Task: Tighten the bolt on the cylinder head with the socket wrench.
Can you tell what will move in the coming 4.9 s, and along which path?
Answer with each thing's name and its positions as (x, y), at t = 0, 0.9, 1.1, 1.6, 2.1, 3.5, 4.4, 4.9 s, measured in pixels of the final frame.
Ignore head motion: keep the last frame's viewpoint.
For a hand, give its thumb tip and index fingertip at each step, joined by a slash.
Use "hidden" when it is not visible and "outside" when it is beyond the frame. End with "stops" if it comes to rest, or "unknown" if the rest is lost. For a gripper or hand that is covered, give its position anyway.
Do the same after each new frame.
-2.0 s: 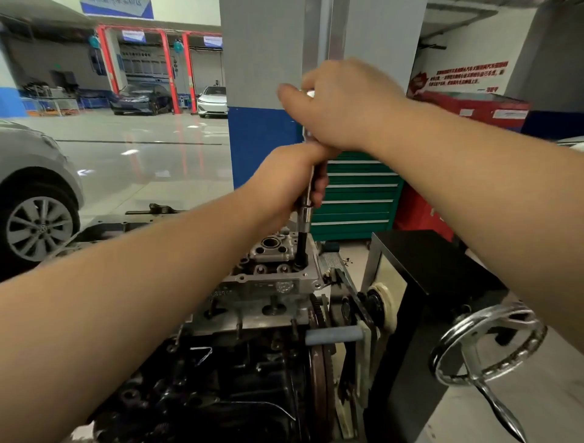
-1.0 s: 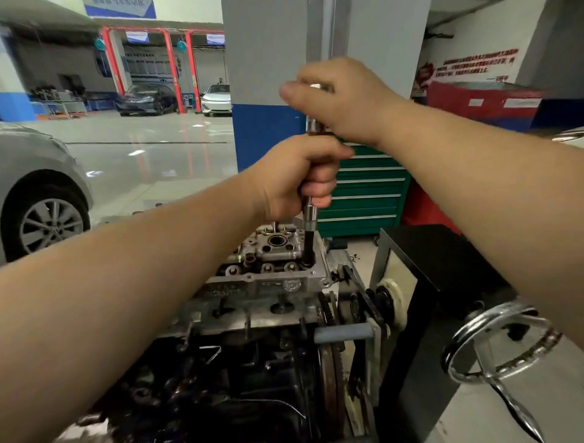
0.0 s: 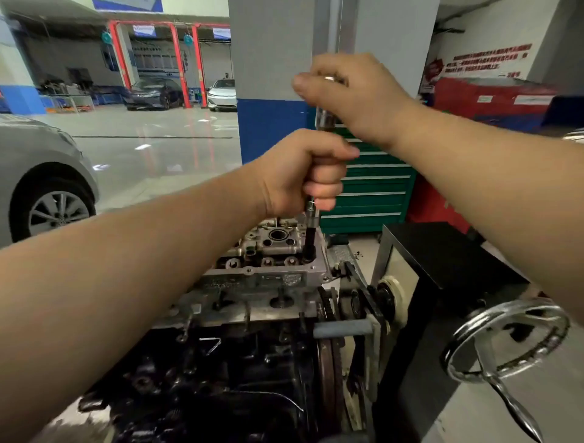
ratchet wrench with dark grip: (330, 80) (425, 76) (316, 80) (324, 84) (321, 94) (407, 82) (426, 81) (418, 86)
chrome extension bar with bit socket: (317, 179) (304, 155) (311, 180) (315, 180) (316, 179) (306, 152) (309, 156) (311, 161)
left hand: (355, 161)/(316, 153) (332, 156)/(325, 158) (348, 160)/(318, 159) (354, 170)/(318, 162) (348, 174)/(319, 164) (333, 161)/(325, 167) (344, 168)/(335, 163) (347, 169)/(331, 172)
right hand: (293, 73)/(320, 110) (275, 77)/(323, 85) (279, 79)/(307, 108) (291, 77)/(312, 112) (294, 61)/(306, 112) (277, 85)/(320, 100) (287, 71)/(321, 92) (299, 75)/(320, 99)

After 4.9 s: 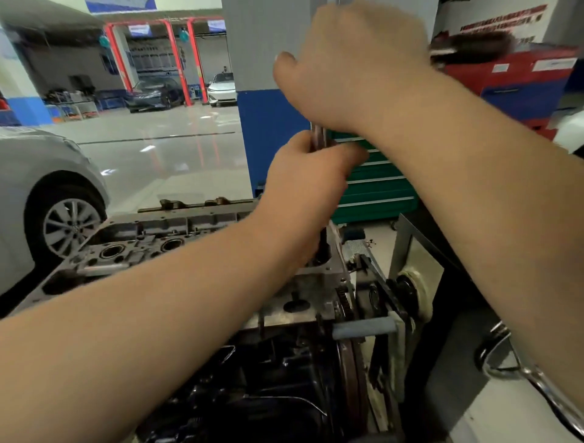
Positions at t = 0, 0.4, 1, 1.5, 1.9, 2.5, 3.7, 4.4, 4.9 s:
ratchet wrench with dark grip: (443, 51) (319, 89) (311, 62) (438, 46) (435, 38) hidden (457, 212) (429, 213) (458, 231)
chrome extension bar with bit socket: (319, 151) (322, 172) (318, 147) (323, 165) (323, 168) (316, 57) (233, 159) (231, 176) (232, 171)
left hand: (360, 157)/(343, 162) (355, 172)/(334, 169) (351, 147)/(336, 176) (357, 147)/(327, 172) (349, 186)/(334, 198) (365, 68)/(329, 99) (266, 134)/(238, 156) (259, 149)/(233, 169) (261, 137)/(235, 168)
right hand: (300, 52)/(326, 78) (286, 70)/(301, 100) (270, 71)/(310, 101) (296, 45)/(337, 73) (286, 61)/(334, 81) unknown

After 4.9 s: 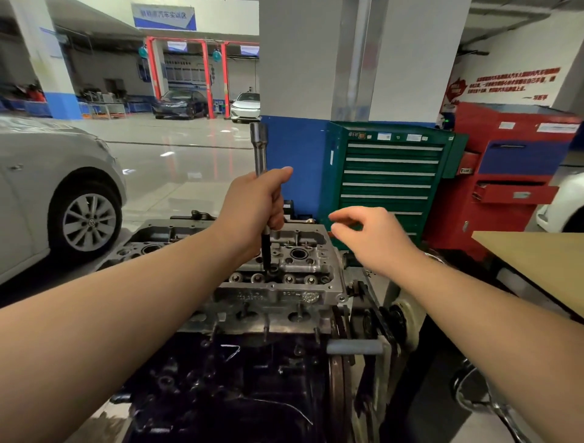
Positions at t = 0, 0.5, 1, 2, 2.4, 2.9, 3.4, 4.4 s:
chrome extension bar with bit socket: (263, 198) (266, 195) (280, 199) (275, 198) (273, 197) (278, 197) stops
left hand: (288, 174)/(266, 197) (292, 172)/(271, 201) (286, 204)/(282, 180) (271, 213)/(275, 198) (280, 215)/(276, 201) (281, 216)/(279, 201) (278, 217)/(278, 205) (282, 225)/(280, 202)
right hand: (334, 224)/(326, 214) (268, 246)/(267, 245) (270, 249)/(273, 251) (270, 252)/(260, 237) (266, 254)/(264, 242) (270, 252)/(263, 232) stops

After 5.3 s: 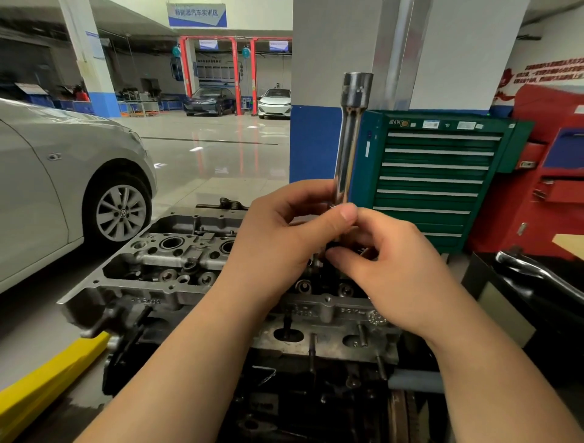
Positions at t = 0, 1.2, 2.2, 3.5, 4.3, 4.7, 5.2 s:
left hand: (344, 212)/(343, 192) (337, 213)/(341, 186) (344, 209)/(342, 180) (334, 212)/(340, 184) (341, 216)/(340, 184) (347, 221)/(341, 190) (346, 218)/(337, 188)
right hand: (324, 249)/(319, 219) (326, 251)/(318, 234) (319, 254)/(314, 227) (324, 254)/(319, 238) (321, 252)/(313, 231) (316, 250)/(316, 228) (315, 250)/(317, 229)

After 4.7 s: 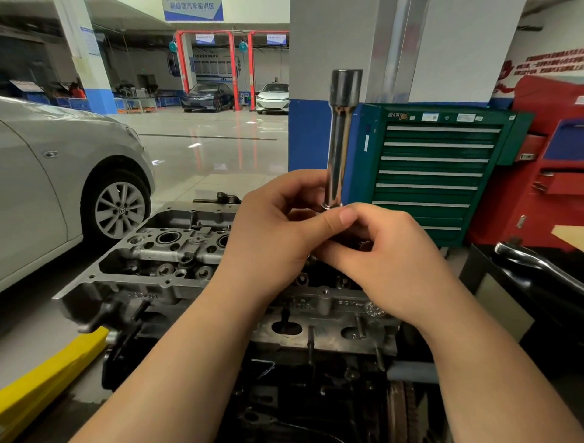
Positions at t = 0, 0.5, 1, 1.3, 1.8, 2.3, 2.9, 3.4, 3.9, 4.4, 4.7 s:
left hand: (343, 212)/(337, 181) (343, 210)/(334, 180) (335, 207)/(336, 175) (346, 209)/(338, 179) (343, 211)/(334, 180) (332, 207)/(338, 182) (335, 185)/(324, 168) (332, 185)/(328, 154) (338, 163)/(341, 140) (332, 168)/(332, 143) (341, 176)/(340, 160)
right hand: (313, 242)/(312, 220) (312, 242)/(314, 221) (315, 242)/(316, 224) (314, 244)/(321, 222) (315, 248)/(316, 226) (318, 250)/(320, 231) (320, 228)/(317, 235) (311, 226)/(317, 222) (318, 227)/(320, 215) (311, 222)/(311, 211) (305, 233)/(333, 215)

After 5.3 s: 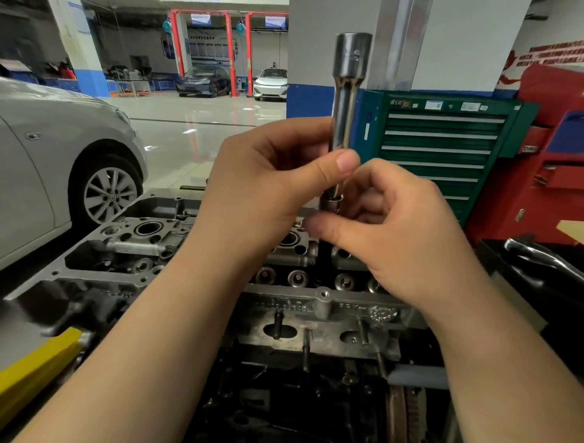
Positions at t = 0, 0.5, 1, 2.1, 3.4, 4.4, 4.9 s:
chrome extension bar with bit socket: (337, 162) (338, 162) (334, 162) (335, 165) (337, 165) (337, 174) (343, 177)
left hand: (344, 162)/(347, 131) (345, 170)/(340, 124) (344, 168)/(339, 114) (345, 164)/(341, 123) (341, 165)/(335, 115) (351, 170)/(351, 124) (352, 187)/(361, 121)
right hand: (309, 220)/(334, 201) (314, 218)/(320, 192) (325, 219)/(311, 194) (313, 237)/(323, 204) (316, 226)/(311, 203) (443, 198)/(449, 188) (514, 258)/(526, 250)

